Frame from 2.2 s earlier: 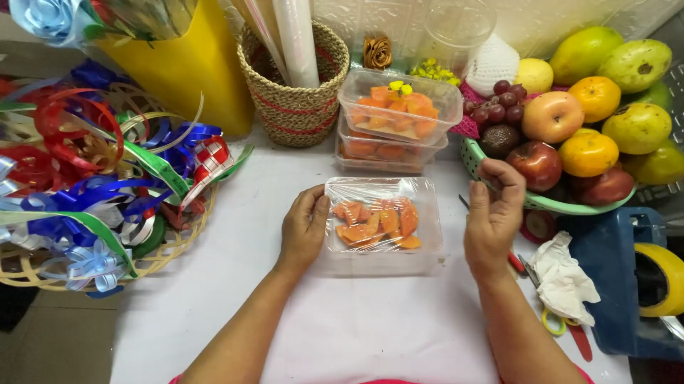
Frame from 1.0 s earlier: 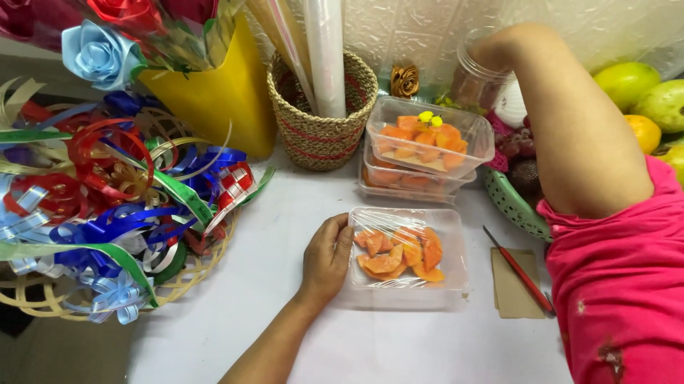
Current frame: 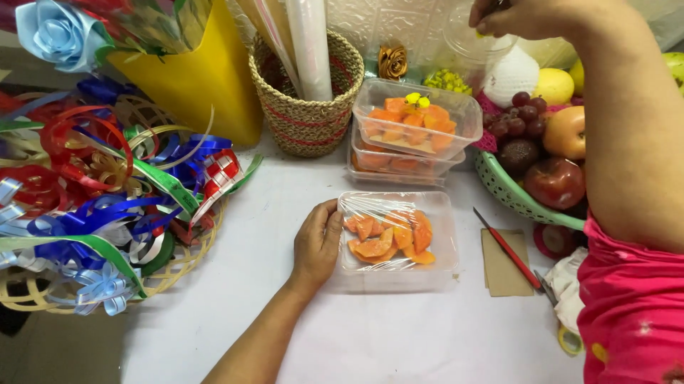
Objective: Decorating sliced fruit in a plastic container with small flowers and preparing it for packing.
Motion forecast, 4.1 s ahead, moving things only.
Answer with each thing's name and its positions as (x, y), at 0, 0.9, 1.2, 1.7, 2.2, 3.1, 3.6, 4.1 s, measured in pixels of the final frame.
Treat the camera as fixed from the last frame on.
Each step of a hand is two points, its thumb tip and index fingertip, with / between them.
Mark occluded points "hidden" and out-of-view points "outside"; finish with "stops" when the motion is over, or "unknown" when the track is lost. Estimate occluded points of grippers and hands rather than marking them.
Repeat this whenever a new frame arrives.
small yellow flower sprig: (483, 32) (407, 231) stops
right hand: (484, 28)/(474, 29) (419, 226)/(409, 224) (428, 221)/(420, 218) (430, 225)/(422, 219) (433, 224)/(434, 222) (436, 224)/(435, 220) (424, 229)/(423, 224) (424, 229)/(419, 221)

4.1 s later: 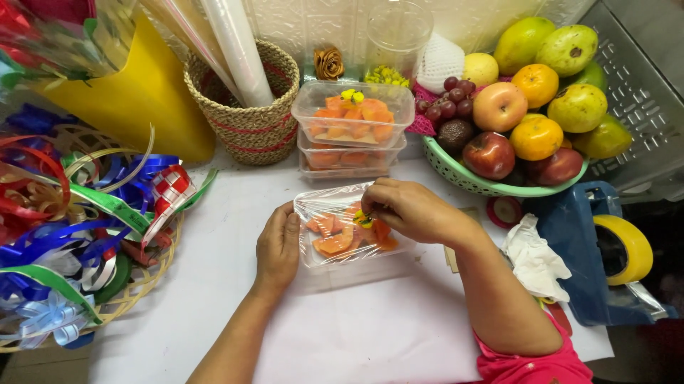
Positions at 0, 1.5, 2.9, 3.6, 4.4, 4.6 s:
left hand: (291, 214)/(302, 206) (291, 214)/(302, 205) (294, 216)/(302, 206) (293, 213)/(303, 204) (278, 209)/(290, 195) (285, 218)/(289, 190)
right hand: (374, 216)/(369, 209) (377, 209)/(379, 203) (414, 12)/(415, 15) (364, 233)/(353, 208) (381, 232)/(373, 230) (391, 223)/(377, 219)

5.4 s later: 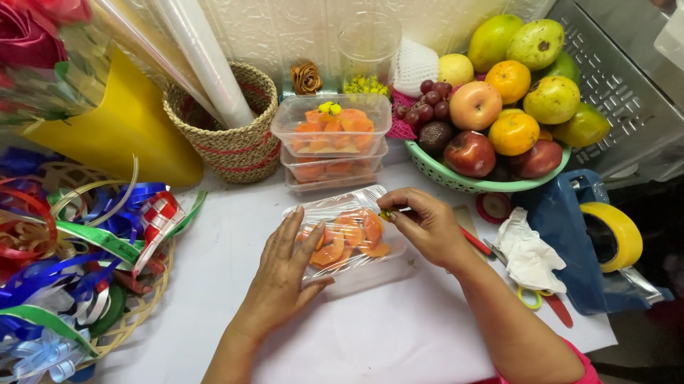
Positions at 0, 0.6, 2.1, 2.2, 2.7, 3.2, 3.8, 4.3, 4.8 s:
small yellow flower sprig: (386, 214) (376, 217) (339, 218) (341, 217) (338, 217) (335, 217) (331, 217) (335, 222) (338, 219)
left hand: (330, 279)/(320, 228) (331, 280)/(318, 225) (326, 224)/(327, 212) (327, 224)/(328, 214) (322, 223)/(328, 211) (324, 220)/(328, 212) (325, 222)/(322, 209) (328, 221)/(326, 217) (331, 223)/(334, 212)
right hand: (394, 216)/(382, 207) (384, 218)/(371, 211) (349, 215)/(340, 209) (350, 213)/(342, 208) (351, 214)/(345, 210) (344, 220)/(340, 218) (342, 221)/(338, 224) (344, 220)/(338, 221) (344, 219)/(341, 214)

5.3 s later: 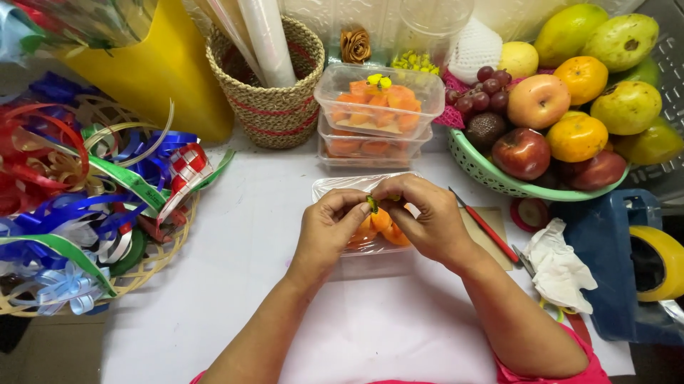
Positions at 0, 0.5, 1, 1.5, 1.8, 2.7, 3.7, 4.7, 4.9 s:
left hand: (369, 206)/(370, 198) (358, 197)/(361, 193) (364, 201)/(358, 187) (365, 205)/(367, 194) (358, 200)/(358, 188) (355, 199)/(358, 188) (362, 205)/(372, 193) (368, 210)/(368, 194) (371, 210)/(356, 189)

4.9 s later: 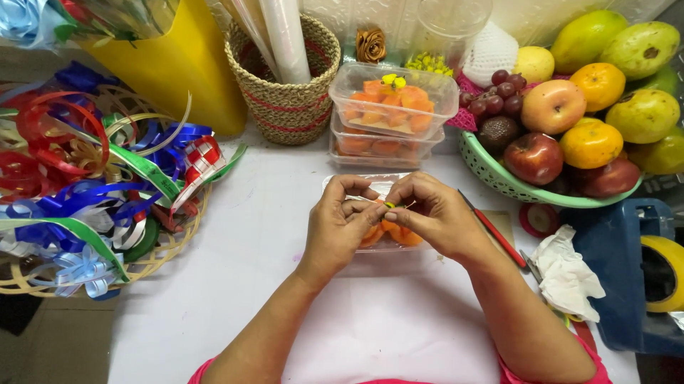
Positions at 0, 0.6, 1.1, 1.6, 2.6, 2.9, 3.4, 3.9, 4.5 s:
small yellow flower sprig: (389, 206) (389, 201) (387, 194) (381, 194) (385, 197) (398, 186) (379, 169) (391, 192) (388, 194)
left hand: (382, 208)/(368, 187) (381, 205)/(376, 186) (380, 201)/(385, 192) (373, 198)/(377, 190) (377, 190)/(384, 181) (390, 179)/(396, 170) (371, 162)/(378, 152) (383, 185)/(388, 177) (383, 187)/(389, 175)
right hand: (388, 212)/(391, 204) (391, 204)/(395, 199) (389, 199)/(395, 195) (391, 191)/(387, 195) (404, 191)/(397, 187) (413, 189)/(413, 173) (415, 185)/(409, 177) (403, 194)/(402, 185) (399, 194)/(397, 185)

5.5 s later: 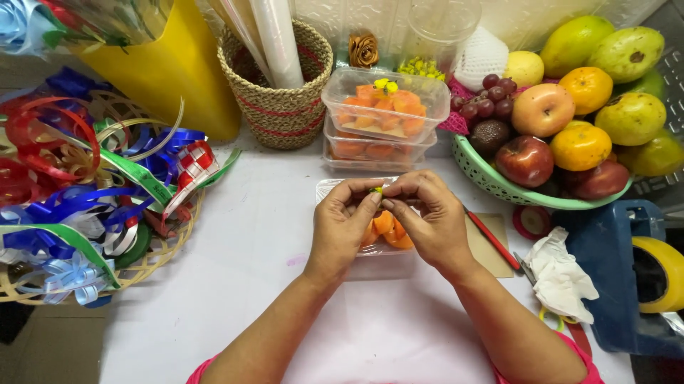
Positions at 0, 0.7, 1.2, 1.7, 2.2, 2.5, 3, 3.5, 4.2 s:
small yellow flower sprig: (378, 192) (380, 195) (379, 194) (383, 198) (378, 199) (368, 196) (357, 200) (337, 204) (340, 211)
left hand: (377, 196)/(381, 181) (379, 202)/(383, 187) (377, 200)/(379, 185) (375, 193)/(382, 175) (374, 205)/(376, 186) (364, 197)/(366, 179) (353, 199)/(357, 182) (333, 205)/(335, 188) (336, 211)/(337, 194)
right hand: (385, 199)/(386, 190) (385, 200)/(388, 192) (390, 196)/(388, 189) (394, 198)/(393, 189) (387, 200)/(384, 189) (394, 198)/(389, 190) (465, 249)/(456, 241) outside outside/(679, 323)

